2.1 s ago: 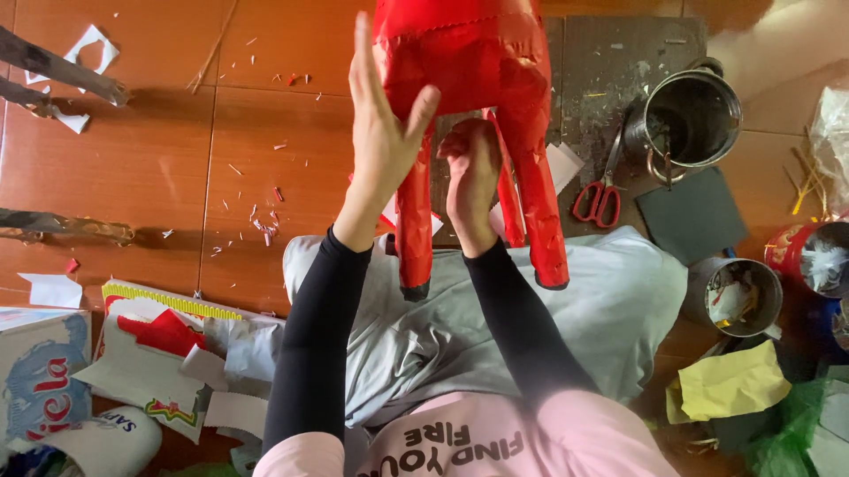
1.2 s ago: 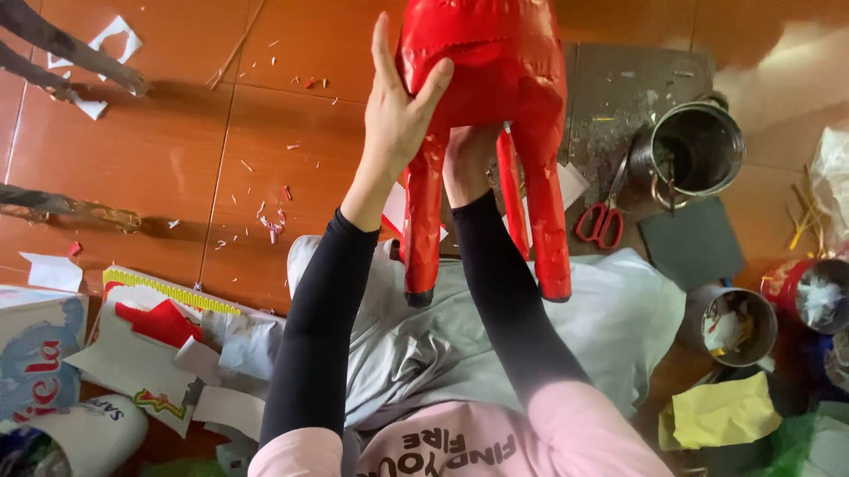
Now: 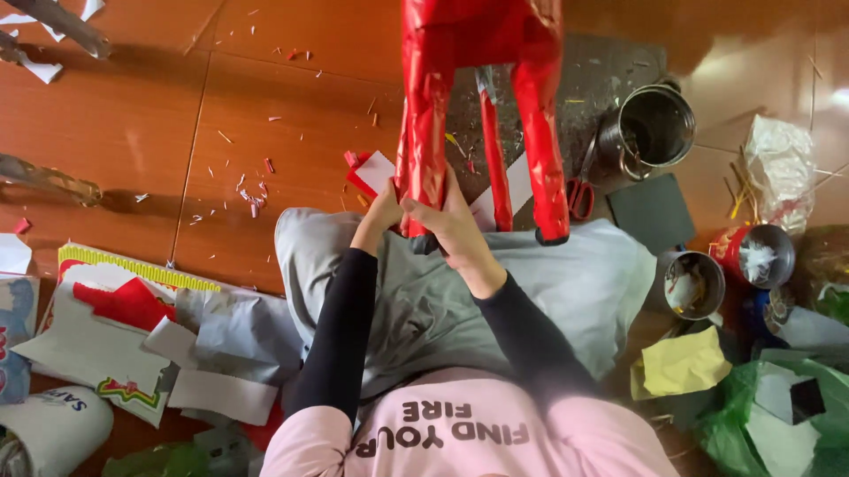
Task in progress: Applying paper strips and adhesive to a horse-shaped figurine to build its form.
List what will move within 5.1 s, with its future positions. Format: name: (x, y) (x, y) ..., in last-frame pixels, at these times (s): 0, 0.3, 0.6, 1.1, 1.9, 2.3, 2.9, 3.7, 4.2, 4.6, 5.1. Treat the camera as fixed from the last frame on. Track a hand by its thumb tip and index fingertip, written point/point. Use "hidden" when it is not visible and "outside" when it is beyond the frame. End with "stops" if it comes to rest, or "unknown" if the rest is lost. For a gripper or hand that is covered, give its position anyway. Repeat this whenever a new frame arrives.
red paper horse figurine: (480, 46) (508, 55) (509, 56) (493, 64) (494, 71) (478, 66) (487, 59) (402, 1) stops
red and white paper strip: hidden hidden hidden hidden hidden hidden (528, 185) (528, 185) (500, 173) (487, 176) (434, 167)
thin glue brush: (637, 152) (637, 152) (637, 152) (637, 152) (637, 152) (637, 152) (637, 152) (675, 143) (636, 147) (607, 146) (633, 191)
left hand: (414, 207)/(398, 180) (396, 170)/(368, 143) (367, 154)/(342, 135) (370, 163)/(355, 150) (370, 172)/(354, 151) (370, 169)/(357, 157) (368, 181)/(344, 162) (450, 206)/(447, 205) (474, 205)/(461, 194) (460, 204)/(458, 188) (436, 198)/(440, 191)
right hand: (413, 201)/(424, 154) (492, 235)/(480, 167) (484, 166)/(495, 149) (476, 157)/(484, 149) (476, 164)/(494, 141) (477, 145)/(489, 129) (455, 212)/(462, 214) (651, 160)/(661, 143) (607, 165)/(613, 163) (588, 171)/(579, 175) (627, 183)/(617, 180)

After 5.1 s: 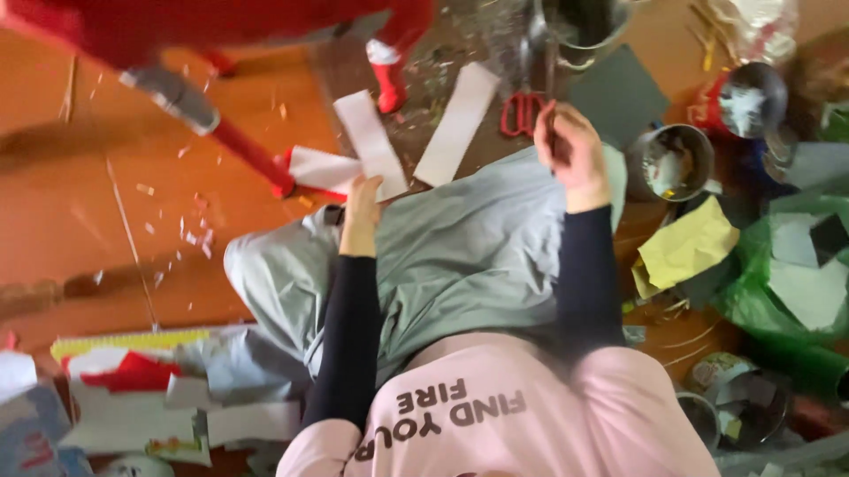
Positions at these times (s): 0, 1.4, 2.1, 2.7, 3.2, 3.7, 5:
red paper horse figurine: (225, 27) (225, 27) (225, 27) (225, 27) outside outside outside
red and white paper strip: (370, 143) (384, 134) (375, 151) (252, 106) (272, 74) (295, 79) (243, 101)
thin glue brush: (552, 133) (416, 193) (586, 49) (556, 69) stops
left hand: (380, 177)/(383, 168) (385, 166)/(386, 161) (366, 174)/(372, 161) (190, 207)/(203, 174) (238, 126)/(193, 110) (245, 121)/(220, 118) (195, 126)/(155, 110)
right hand: (557, 114)/(546, 113) (451, 222)/(440, 207) (567, 87)/(574, 56) (268, 111)/(263, 88) (214, 81)/(205, 63) (245, 138)/(238, 126) (238, 117)/(234, 99)

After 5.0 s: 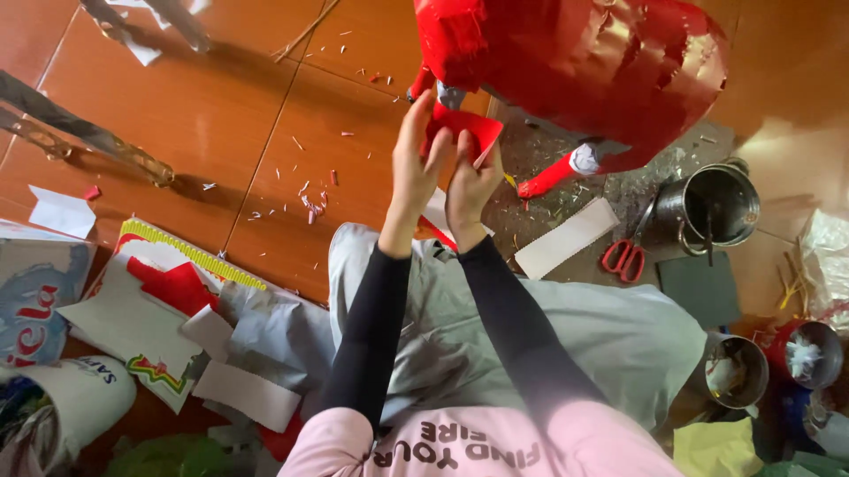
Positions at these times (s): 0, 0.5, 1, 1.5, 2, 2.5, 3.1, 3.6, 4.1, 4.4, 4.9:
red paper horse figurine: (570, 73) (569, 54) (566, 40) (573, 39) (572, 47) (575, 50) (584, 52) (594, 84) (566, 32) outside (580, 17)
red and white paper strip: (464, 130) (451, 110) (430, 100) (441, 115) (439, 119) (444, 111) (448, 92) (447, 78) stops
left hand: (456, 131)/(440, 105) (464, 116)/(441, 117) (461, 124)/(450, 108) (437, 118)/(434, 98) (438, 124)/(437, 92) (416, 120)/(416, 94) (458, 110)/(452, 83) (411, 143)/(399, 130) (429, 165)/(416, 141) (426, 156)/(415, 140) (430, 161)/(415, 153)
right hand: (461, 139)/(468, 126) (476, 131)/(475, 120) (433, 107)/(435, 96) (444, 106)/(447, 82) (445, 99)/(444, 71) (442, 123)/(455, 89) (453, 72)/(454, 66) (519, 181)/(520, 179) (523, 141)/(555, 132) (518, 146)/(543, 135) (518, 160)/(539, 152)

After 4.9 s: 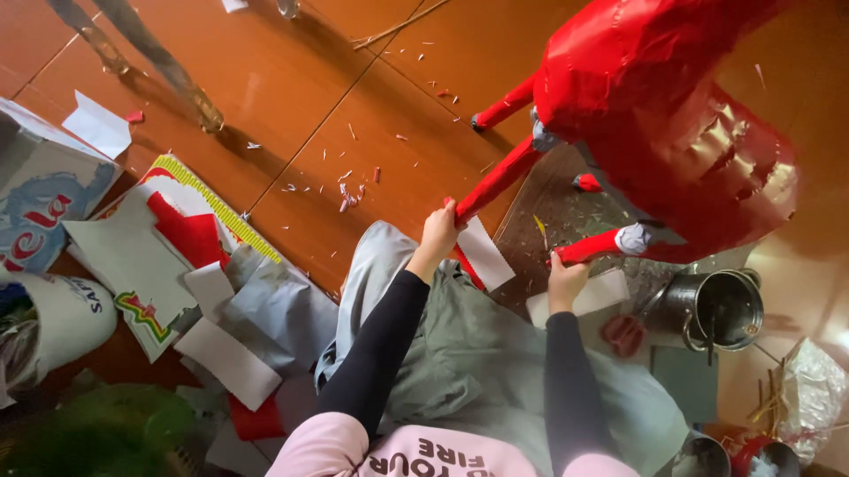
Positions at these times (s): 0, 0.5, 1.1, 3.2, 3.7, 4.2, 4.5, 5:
red paper horse figurine: (657, 139) (654, 139) (684, 195) hidden (843, 434) stops
left hand: (468, 225)/(455, 213) (466, 230)/(457, 218) (446, 234)/(444, 213) (421, 278)/(397, 234) (435, 249)/(426, 243) outside outside outside
right hand: (554, 251)/(577, 250) (552, 274)/(569, 268) (540, 185)/(546, 169) unknown

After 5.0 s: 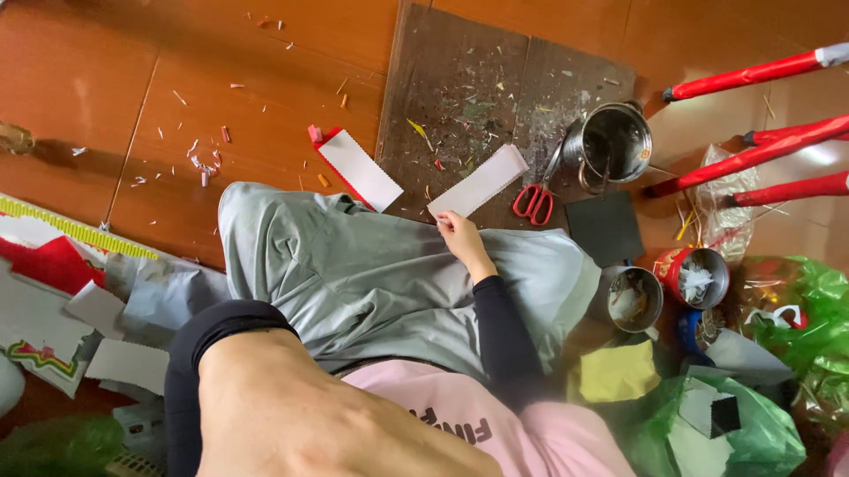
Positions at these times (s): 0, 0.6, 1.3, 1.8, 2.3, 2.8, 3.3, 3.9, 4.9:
grey unfinished horse figurine: (13, 136) (13, 136) outside outside outside (116, 3) (108, 79) stops
left hand: outside outside/(256, 474) outside unknown
right hand: (438, 223)/(438, 214) (439, 228)/(437, 220) (455, 235)/(461, 219) (450, 236)/(460, 226) (439, 236)/(453, 227) (435, 232)/(447, 227) stops

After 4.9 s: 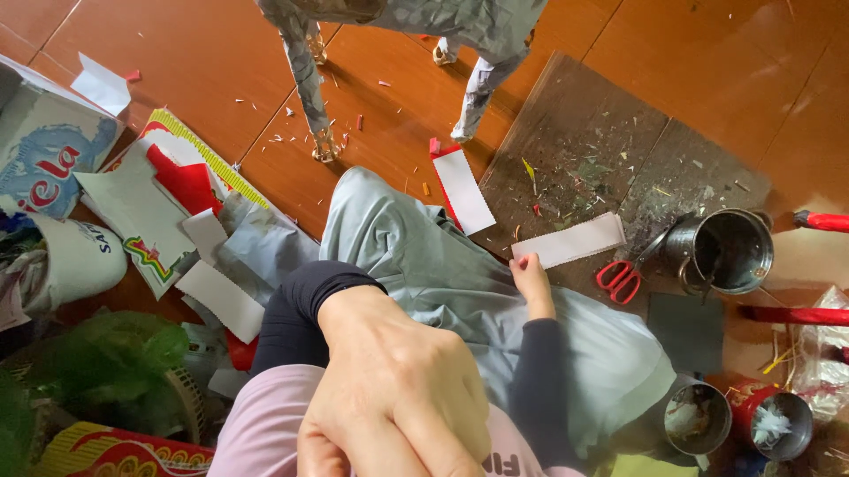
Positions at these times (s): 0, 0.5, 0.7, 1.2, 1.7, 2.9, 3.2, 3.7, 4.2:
grey unfinished horse figurine: (411, 20) (411, 20) (411, 20) (411, 20) (411, 20) (503, 11) (497, 15) (499, 58) (499, 58)
left hand: outside/(421, 467) outside/(383, 430) outside/(378, 431) (339, 361)/(379, 365) (303, 162)/(297, 140) (309, 76)/(283, 34) (373, 151)/(367, 128) (334, 175)/(333, 168) (471, 138)/(475, 138)
right hand: (511, 259)/(523, 261) (511, 258)/(522, 262) (510, 258)/(521, 261) (510, 260)/(521, 263) (505, 235)/(500, 240) (460, 143)/(476, 119) (466, 147)/(469, 136) (423, 259)/(411, 253) (490, 316)/(488, 319)

